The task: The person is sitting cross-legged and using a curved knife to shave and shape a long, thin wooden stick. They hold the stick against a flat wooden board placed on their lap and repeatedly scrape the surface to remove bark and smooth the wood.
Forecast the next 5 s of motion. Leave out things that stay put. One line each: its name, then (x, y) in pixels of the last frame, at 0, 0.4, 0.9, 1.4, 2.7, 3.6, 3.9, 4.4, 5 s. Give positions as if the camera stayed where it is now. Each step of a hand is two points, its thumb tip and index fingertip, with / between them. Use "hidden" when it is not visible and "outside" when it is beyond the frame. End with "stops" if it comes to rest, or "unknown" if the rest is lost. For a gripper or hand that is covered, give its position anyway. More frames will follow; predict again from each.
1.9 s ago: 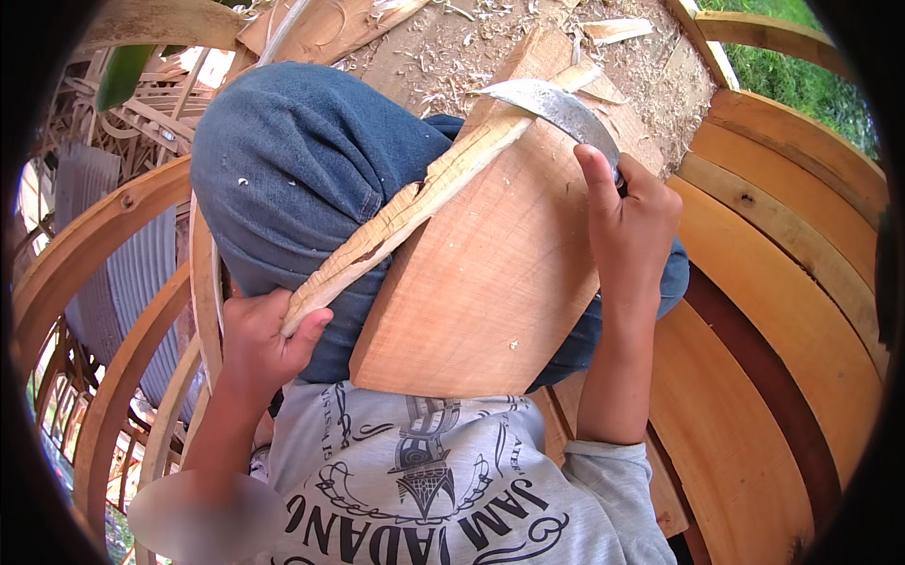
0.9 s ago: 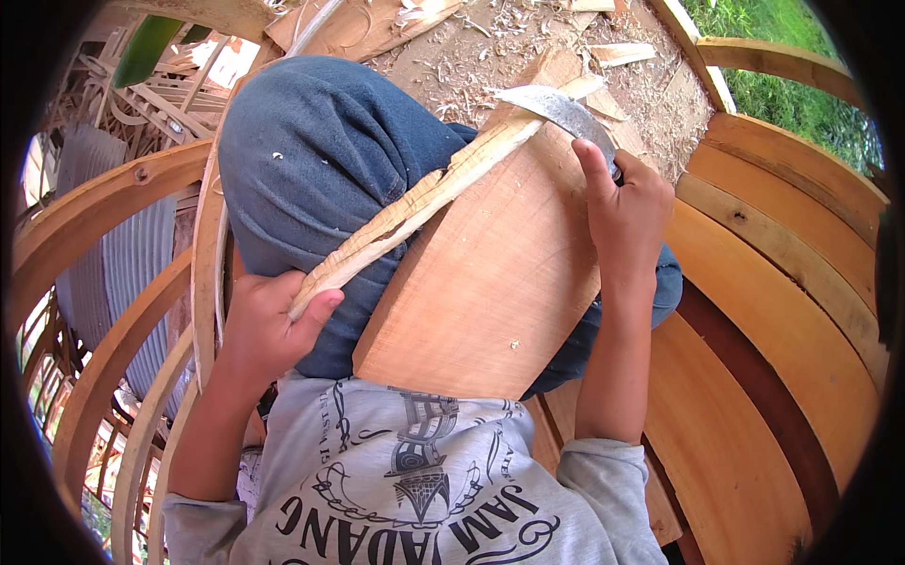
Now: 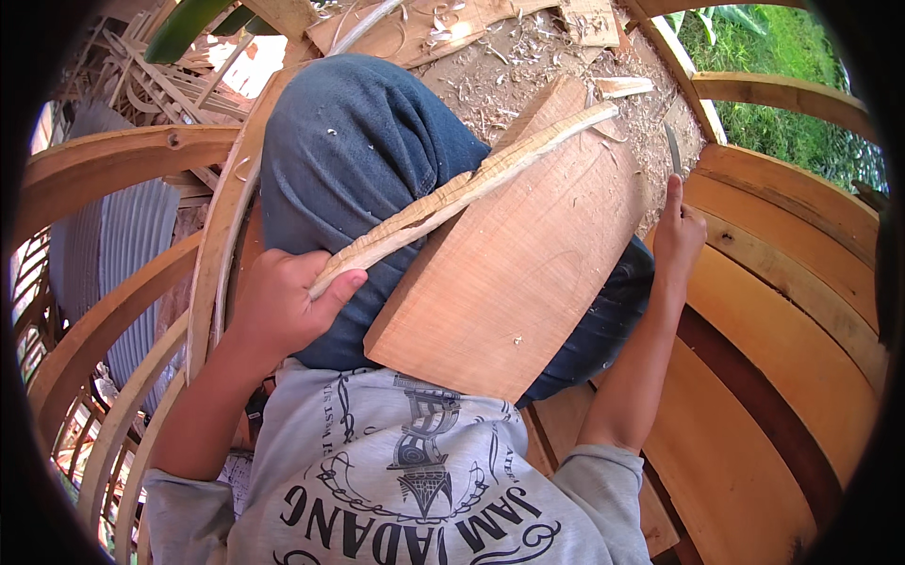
long thin wooden stick: (464, 191) (454, 183) (459, 176) (451, 171) (454, 172) (459, 170) (465, 173) (455, 171) (471, 166)
curved knife: (676, 160) (570, 128) (668, 158) (605, 120) (578, 146) (569, 139) (688, 148) (587, 134) (697, 167)
left hand: (357, 277)/(318, 293) (353, 271)/(316, 293) (346, 264)/(303, 296) (341, 262)/(295, 295) (324, 249)/(282, 295) (328, 251)/(283, 295) (340, 264)/(292, 299) (337, 254)/(287, 294) (339, 249)/(296, 289)
right hand: (670, 176)/(664, 220) (568, 155)/(596, 200) (662, 182)/(651, 230) (599, 145)/(621, 187) (581, 171)/(612, 216) (568, 170)/(601, 222) (685, 168)/(675, 216) (586, 159)/(604, 203) (685, 178)/(675, 221)

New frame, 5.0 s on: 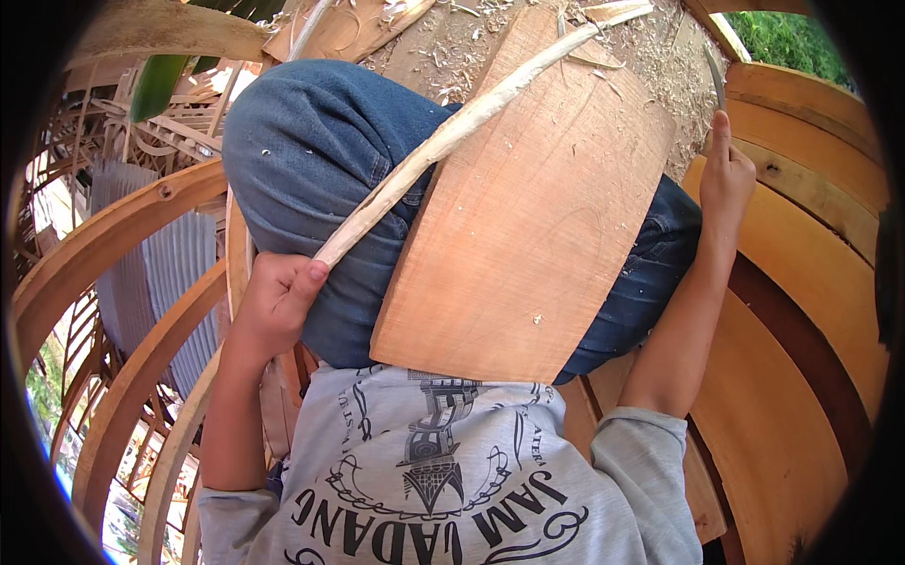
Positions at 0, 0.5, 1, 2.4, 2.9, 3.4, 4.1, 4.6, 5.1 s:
long thin wooden stick: (445, 137) (441, 147) (444, 144) (434, 135) (419, 171) (428, 150) (428, 150) (437, 152) (425, 152)
curved knife: (718, 88) (576, 73) (708, 83) (605, 79) (482, 157) (506, 111) (512, 106) (626, 100) (573, 60)
left hand: (319, 257)/(297, 300) (308, 253)/(288, 306) (306, 253)/(286, 306) (304, 244)/(284, 305) (332, 266)/(302, 314) (330, 262)/(302, 310) (327, 266)/(300, 310) (333, 269)/(301, 309) (343, 265)/(313, 308)
right hand: (707, 103)/(707, 156) (575, 101)/(623, 154) (707, 103)/(709, 158) (597, 116)/(623, 178) (484, 192)/(556, 223) (510, 140)/(587, 180) (519, 136)/(585, 181) (624, 131)/(644, 192) (573, 85)/(627, 137)

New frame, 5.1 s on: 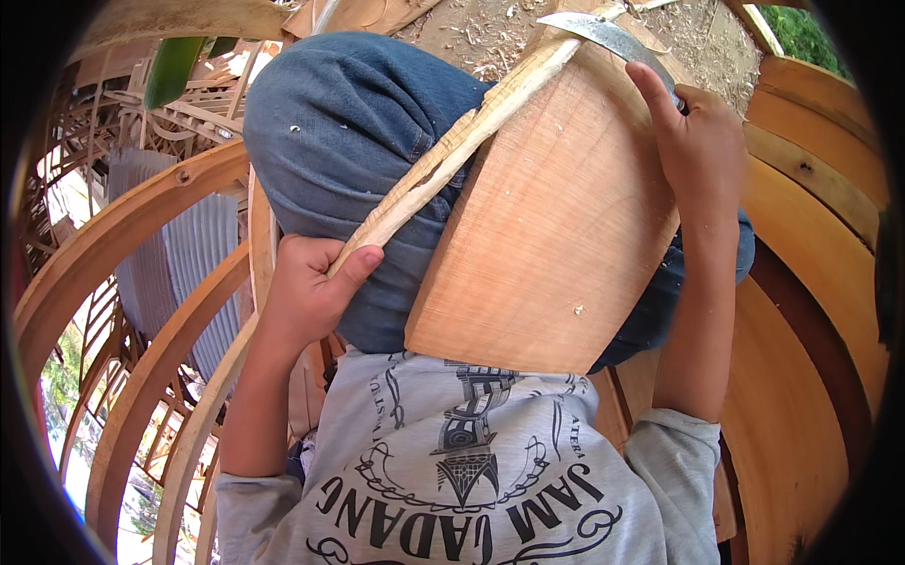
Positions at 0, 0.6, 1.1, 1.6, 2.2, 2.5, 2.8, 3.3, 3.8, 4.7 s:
long thin wooden stick: (470, 131) (471, 123) (478, 124) (481, 126) (478, 130) (473, 132) (482, 133) (498, 127) (492, 133) (471, 123)
curved knife: (625, 45) (550, 78) (700, 44) (560, 87) (628, 49) (598, 55) (557, 101) (674, 38) (698, 97) (743, 117)
left hand: (380, 250)/(344, 294) (381, 243)/(345, 290) (382, 248)/(346, 294) (385, 247)/(342, 292) (384, 251)/(343, 297) (383, 250)/(339, 297) (379, 245)/(333, 293) (372, 245)/(325, 294) (371, 244)/(338, 299) (427, 249)/(415, 282)
right hand: (627, 71)/(675, 129) (562, 113)/(620, 149) (712, 71)/(721, 128) (578, 126)/(629, 166) (637, 76)/(663, 136) (610, 90)/(645, 148) (573, 135)/(631, 162) (680, 70)/(694, 130) (702, 136)/(695, 165) (732, 136)/(716, 181)

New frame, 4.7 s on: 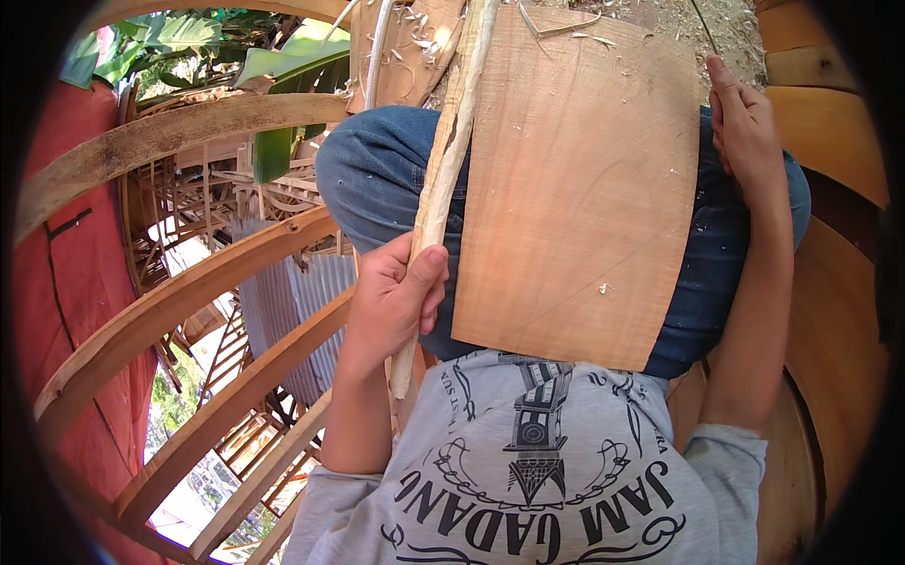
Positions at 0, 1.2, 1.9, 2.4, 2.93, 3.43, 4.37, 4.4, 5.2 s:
long thin wooden stick: (450, 148) outside (392, 111) (536, 278) (550, 236) (615, 142) (632, 131) (623, 136) (647, 126)
curved knife: (707, 34) (759, 89) (786, 112) (825, 135) (789, 109) (586, 199) (640, 169) (604, 201) (582, 239)
left hand: (435, 243)/(442, 275) (495, 30)/outside (539, 106)/(500, 76) (517, 417)/(520, 385) (452, 284)/(438, 268) (516, 288)/(507, 272) (535, 294)/(522, 288) (534, 292)/(521, 285) (525, 290)/(513, 285)
right hand: (708, 60)/(723, 117) (734, 101)/(729, 132) (758, 160)/(757, 184) (797, 192)/(803, 203) (759, 121)/(755, 154) (601, 226)/(660, 245) (634, 193)/(682, 203) (625, 205)/(676, 209) (606, 242)/(666, 225)

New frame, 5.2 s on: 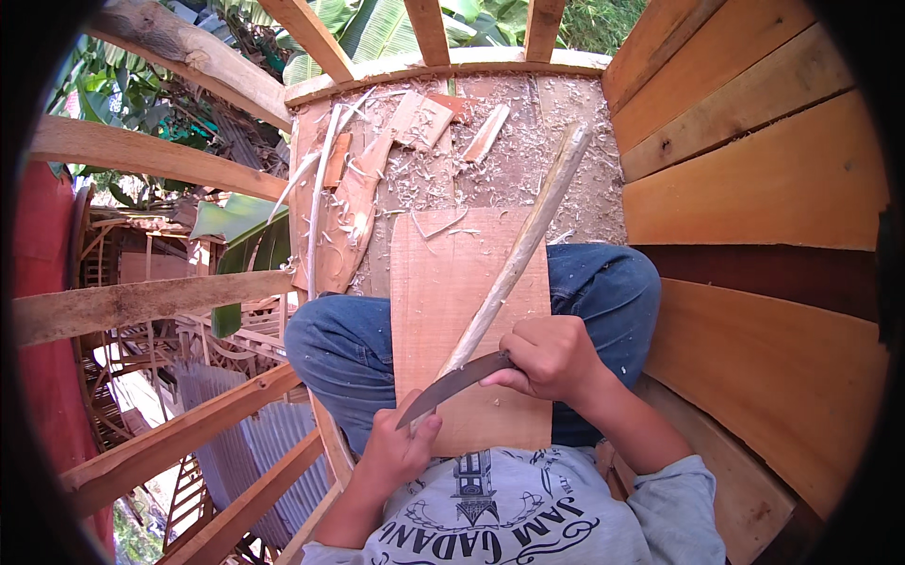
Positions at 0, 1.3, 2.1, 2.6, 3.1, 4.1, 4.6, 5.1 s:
long thin wooden stick: (501, 290) (532, 314) (531, 322) (528, 319) (531, 319) (530, 298) (438, 281) (448, 286)
curved knife: (467, 376) (537, 328) (481, 392) (473, 394) (474, 389) (526, 317) (439, 339) (408, 355)
left hand: (439, 413)/(432, 411) (445, 427)/(437, 426) (441, 430)/(431, 426) (437, 427)/(426, 420) (437, 423)/(426, 417) (426, 422)/(417, 416) (379, 400)/(383, 408) (387, 386)/(390, 392)
right hand: (482, 375)/(522, 351) (520, 342)/(540, 337) (495, 386)/(525, 368) (485, 390)/(511, 371) (487, 386)/(511, 372) (511, 339)/(531, 330) (473, 405)/(456, 385) (432, 397)/(437, 392)

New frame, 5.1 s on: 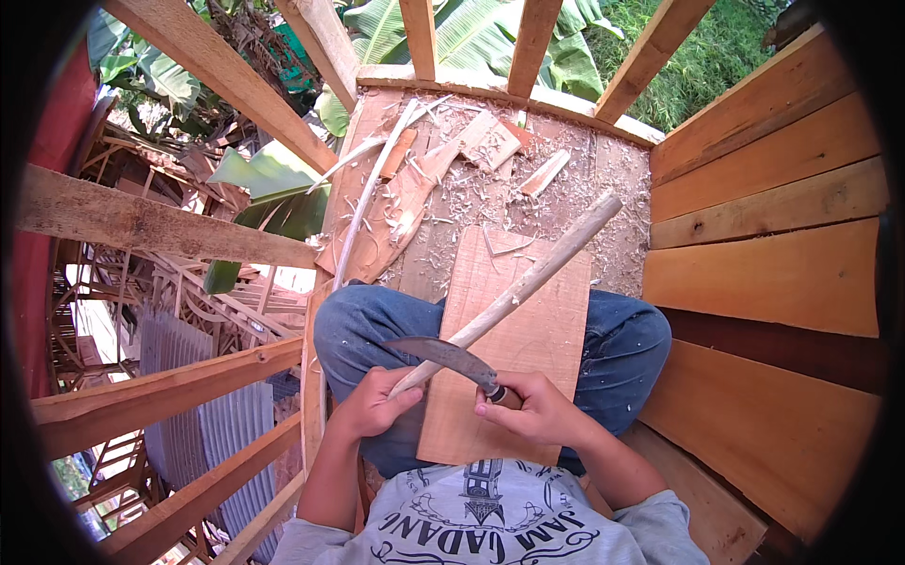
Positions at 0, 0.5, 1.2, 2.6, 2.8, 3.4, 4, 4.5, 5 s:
long thin wooden stick: (505, 304) (501, 306) (507, 299) (502, 294) (503, 295) (506, 298) (510, 297) (520, 296) (523, 299)
curved knife: (460, 360) (526, 315) (515, 345) (536, 311) (533, 313) (536, 305) (470, 348) (519, 326) (728, 276)
left hand: (424, 387)/(421, 394) (423, 395)/(423, 390) (423, 392)/(419, 392) (436, 413)/(416, 393) unknown
right hand: (478, 404)/(480, 400) (517, 371)/(529, 377) (500, 385)/(513, 390) (526, 364)/(536, 376) (522, 357)/(531, 366) (515, 373)/(525, 378) (491, 384)/(502, 380) (525, 348)/(541, 346) (681, 297)/(670, 313)

